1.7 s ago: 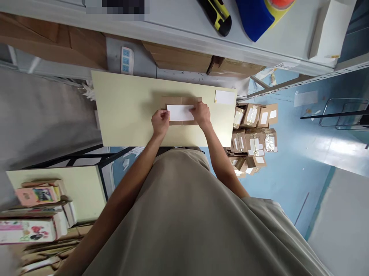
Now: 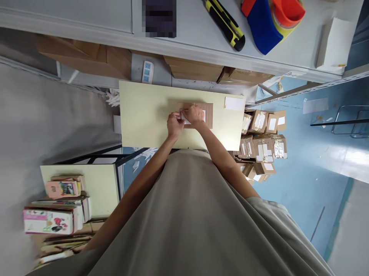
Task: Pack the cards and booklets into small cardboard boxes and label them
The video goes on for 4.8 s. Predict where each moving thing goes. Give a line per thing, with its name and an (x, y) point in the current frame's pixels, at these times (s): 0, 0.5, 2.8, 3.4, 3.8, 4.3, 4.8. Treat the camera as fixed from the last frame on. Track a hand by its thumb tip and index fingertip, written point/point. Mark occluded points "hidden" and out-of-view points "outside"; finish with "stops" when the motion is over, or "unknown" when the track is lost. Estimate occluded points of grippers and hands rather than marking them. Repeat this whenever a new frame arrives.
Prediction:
small brown cardboard box: (195, 115) (195, 115) (244, 190) (282, 205) (275, 204) (266, 205) (266, 205)
white adhesive label: (193, 117) (194, 117) (248, 192) (284, 204) (275, 201) (267, 201) (267, 201)
left hand: (183, 121)/(180, 116) (182, 123)/(178, 115) (231, 183)/(228, 181) (276, 209)/(273, 205) (268, 203)/(266, 197) (230, 188)/(228, 179) (168, 199)/(162, 189)
right hand: (183, 110)/(188, 113) (184, 123)/(185, 118) unknown

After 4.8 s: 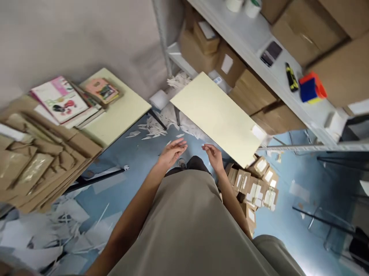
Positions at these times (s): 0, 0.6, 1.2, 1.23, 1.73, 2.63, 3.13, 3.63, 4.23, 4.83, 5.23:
small pink booklet with a cover photo: (102, 90) (102, 90) (102, 90) (102, 90) (102, 93) (104, 84) (144, 70) (209, 81) (224, 83) (223, 90) (219, 86)
left hand: (184, 148)/(183, 139) (111, 111)/(115, 111) (72, 87)/(84, 94) (70, 86)/(83, 93) (46, 82)/(62, 92) outside/(12, 66) (91, 57)/(100, 64) (193, 73)/(191, 78) (224, 80)/(218, 90) (217, 86)/(215, 86) (214, 78)/(210, 89)
right hand: (205, 147)/(203, 146) (138, 90)/(142, 97) (102, 75)/(111, 85) (101, 77)/(110, 86) (110, 94)/(117, 92) (108, 86)/(119, 90) (149, 74)/(158, 84) (215, 88)/(214, 96) (227, 93)/(229, 96) (228, 90)/(222, 96) (225, 87)/(219, 92)

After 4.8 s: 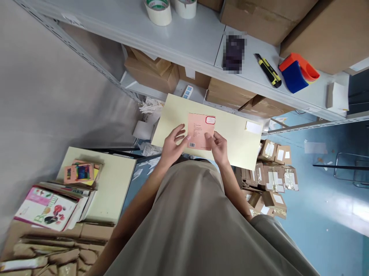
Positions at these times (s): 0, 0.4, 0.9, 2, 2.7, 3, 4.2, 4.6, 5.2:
small pink booklet with a cover photo: (201, 131) (194, 132) (190, 125) (188, 126) (193, 129) (192, 131) (190, 133) (187, 130) (192, 116)
left hand: (192, 136)/(190, 128) (185, 136)/(187, 137) (192, 141)/(193, 136) (188, 134)/(187, 131) (186, 134)/(185, 130) (185, 133)/(181, 131) (180, 129)/(177, 139) (177, 130)/(178, 131) (182, 133)/(175, 129)
right hand: (206, 133)/(203, 135) (201, 132)/(198, 131) (189, 136)/(188, 130) (192, 134)/(191, 127) (201, 132)/(197, 130) (201, 133)/(197, 130) (201, 132)/(203, 141) (195, 134)/(199, 128) (199, 128)/(200, 131)

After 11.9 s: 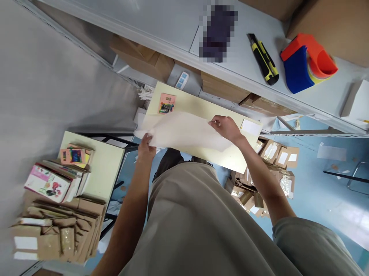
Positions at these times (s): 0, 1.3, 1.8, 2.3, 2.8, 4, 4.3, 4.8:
small pink booklet with a cover photo: (167, 103) (167, 103) (167, 103) (167, 103) (167, 103) (199, 112) (222, 144) (218, 145)
translucent white foam wrapping sheet: (186, 131) (182, 136) (178, 134) (175, 133) (179, 134) (189, 136) stops
left hand: (152, 136)/(147, 131) (155, 134)/(154, 135) (145, 120)/(145, 121) (144, 113)/(145, 112) (141, 120)/(143, 120) (195, 114)/(195, 118) (221, 144)/(217, 147) (214, 148)/(212, 148)
right hand: (210, 123)/(211, 126) (198, 147)/(201, 141) (194, 146)/(204, 139) (192, 146)/(205, 140) (195, 143)/(208, 136) (215, 150)/(224, 143) (226, 154)/(231, 146) (230, 154)/(230, 154)

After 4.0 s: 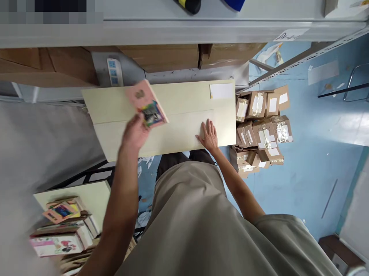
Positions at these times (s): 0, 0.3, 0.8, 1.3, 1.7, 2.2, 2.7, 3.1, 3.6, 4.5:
small pink booklet with a cover photo: (148, 106) (200, 125) (198, 128) (196, 129) (195, 127) (196, 128) (195, 129) (192, 129) (185, 131) (183, 132)
translucent white foam wrapping sheet: (156, 136) (156, 136) (157, 136) (151, 138) (150, 137) (150, 137) (147, 138) (140, 137) (136, 137) (141, 138)
left hand: (143, 110)/(149, 114) (198, 126)/(196, 131) (194, 133)/(193, 134) (191, 133)/(191, 133) (190, 132)/(189, 131) (193, 132)/(189, 129) (201, 134)/(194, 132) (196, 137)/(194, 132) (189, 141)/(188, 139) (192, 143)/(188, 149)
right hand: (196, 135)/(203, 122) (210, 133)/(211, 123) (214, 131)/(214, 131) (203, 133)/(203, 135) (195, 133)/(194, 134) (205, 123)/(204, 122) (200, 121)/(201, 123) (194, 125)/(190, 123) (187, 121)/(186, 118) (190, 116)/(188, 113)

